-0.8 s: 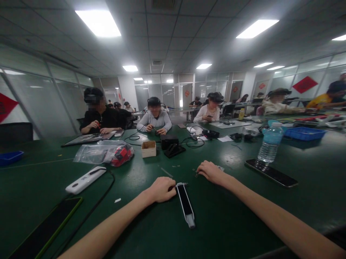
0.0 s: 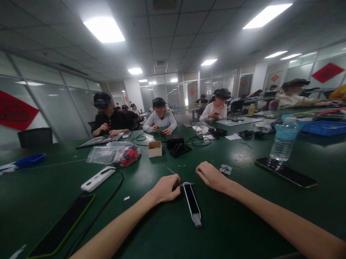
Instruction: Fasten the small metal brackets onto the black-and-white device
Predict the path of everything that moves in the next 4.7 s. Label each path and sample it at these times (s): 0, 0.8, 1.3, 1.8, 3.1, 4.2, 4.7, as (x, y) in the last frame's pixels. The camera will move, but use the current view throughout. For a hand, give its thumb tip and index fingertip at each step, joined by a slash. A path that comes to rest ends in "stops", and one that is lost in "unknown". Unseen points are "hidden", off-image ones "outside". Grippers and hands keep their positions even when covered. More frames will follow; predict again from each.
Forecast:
small metal nut: (196, 171) (182, 182) hidden hidden hidden hidden hidden
right hand: (198, 172)/(197, 174) (185, 186)/(181, 182) (194, 181)/(191, 182) (194, 183)/(193, 185) (200, 172)/(199, 172) (204, 175)/(200, 174) (203, 174)/(204, 175)

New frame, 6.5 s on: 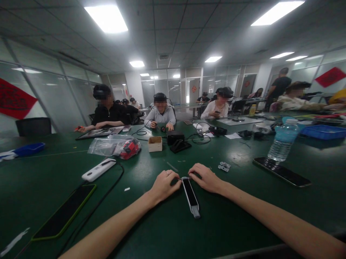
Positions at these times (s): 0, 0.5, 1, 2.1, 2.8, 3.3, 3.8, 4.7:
right hand: (190, 175)/(190, 177) (192, 180)/(191, 181) (192, 180)/(191, 181) (191, 180)/(190, 182) (210, 164)/(209, 165) (205, 168)/(205, 170) (203, 169)/(203, 171) (200, 170)/(200, 171)

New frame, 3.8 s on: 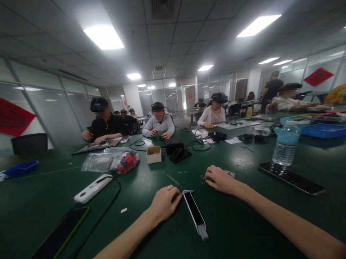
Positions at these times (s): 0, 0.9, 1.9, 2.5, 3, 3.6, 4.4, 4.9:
small metal nut: (204, 178) hidden (184, 195) hidden hidden hidden hidden hidden
right hand: (207, 180)/(206, 181) (203, 181)/(203, 182) (187, 199)/(185, 199) (197, 189)/(195, 190) (196, 192)/(194, 194) (195, 192)/(194, 194) (195, 192)/(193, 194) (207, 173)/(204, 173)

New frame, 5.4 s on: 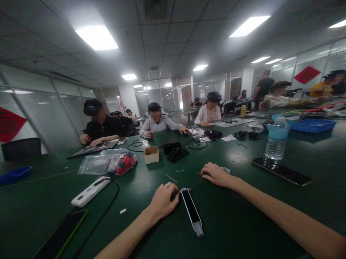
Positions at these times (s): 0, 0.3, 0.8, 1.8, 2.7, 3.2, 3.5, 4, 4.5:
right hand: (203, 176)/(202, 176) (203, 175)/(203, 177) (203, 176)/(203, 177) (199, 174)/(200, 176) (185, 195)/(185, 199) (185, 197)/(185, 199) (185, 195)/(184, 197) (187, 190)/(187, 193) (194, 189)/(192, 191)

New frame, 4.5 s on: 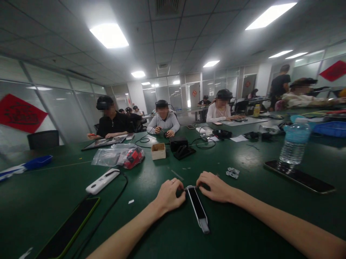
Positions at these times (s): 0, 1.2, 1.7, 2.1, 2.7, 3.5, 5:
right hand: (201, 187)/(199, 188) (200, 187)/(199, 189) (201, 188)/(200, 189) (201, 187)/(199, 189) (200, 187)/(199, 189) (200, 188)/(199, 189) (210, 175)/(208, 176)

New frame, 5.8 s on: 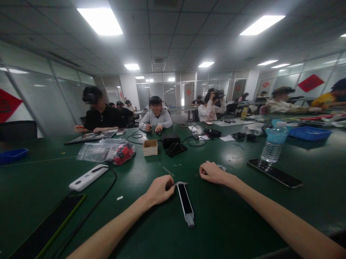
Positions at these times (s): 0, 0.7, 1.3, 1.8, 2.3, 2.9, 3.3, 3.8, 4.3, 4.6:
left hand: (174, 187)/(173, 187) (173, 187)/(173, 187) (174, 187)/(173, 187) (179, 192)/(175, 188) (177, 189)/(176, 189) (168, 184)/(168, 187) (171, 184)/(169, 189) stops
right hand: (202, 174)/(202, 176) (201, 173)/(201, 174) (201, 170)/(200, 171) (184, 184)/(183, 186) (182, 189)/(179, 191) (188, 181)/(184, 180) (187, 182)/(186, 185) stops

